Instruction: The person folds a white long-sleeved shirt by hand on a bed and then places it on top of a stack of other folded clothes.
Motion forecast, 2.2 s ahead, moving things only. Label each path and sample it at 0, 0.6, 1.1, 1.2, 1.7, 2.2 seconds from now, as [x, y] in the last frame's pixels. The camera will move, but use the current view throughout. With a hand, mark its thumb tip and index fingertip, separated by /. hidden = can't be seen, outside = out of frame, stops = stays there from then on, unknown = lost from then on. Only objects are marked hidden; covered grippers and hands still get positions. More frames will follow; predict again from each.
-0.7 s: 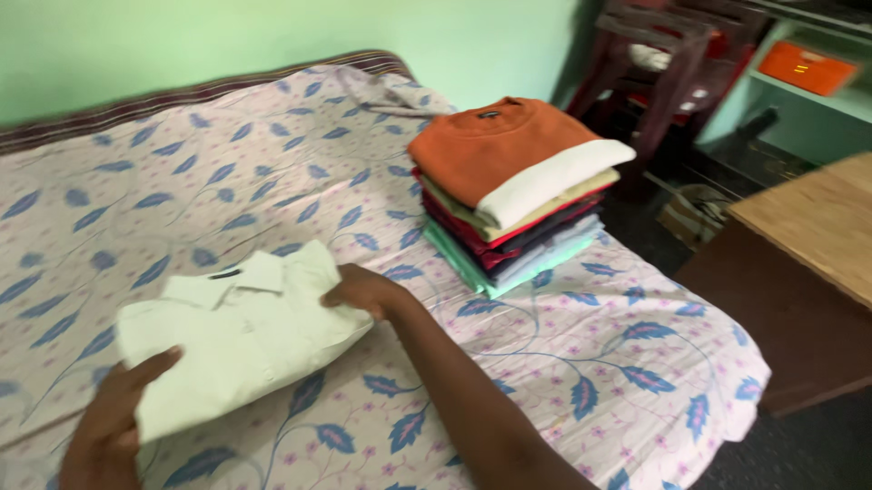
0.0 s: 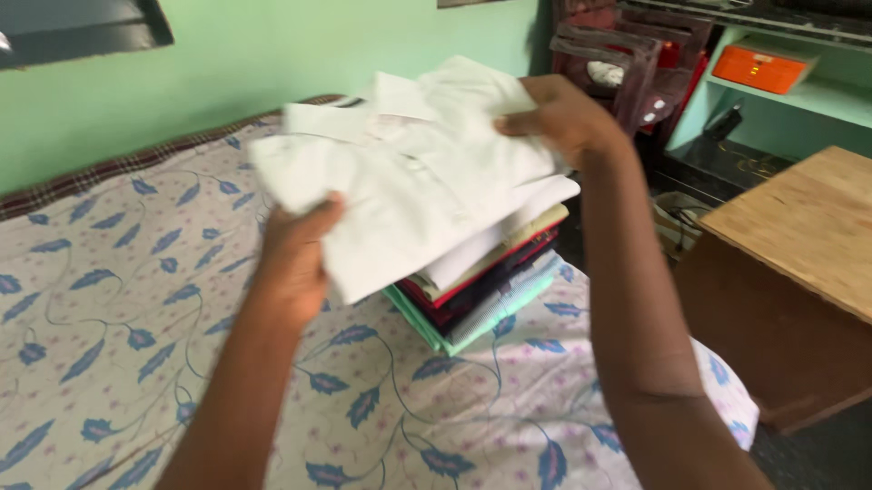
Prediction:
folded white collared shirt: [409, 170] [448, 179] stops
left hand: [338, 201]/[336, 175] [386, 197]/[390, 194] [386, 212]/[368, 188] [372, 210]/[355, 194] [430, 290]/[401, 260] [338, 433]/[318, 389]
right hand: [494, 131]/[485, 111] [533, 130]/[530, 130] [533, 133]/[534, 123] [538, 123]/[545, 108] [453, 186]/[456, 169] [458, 169]/[469, 148]

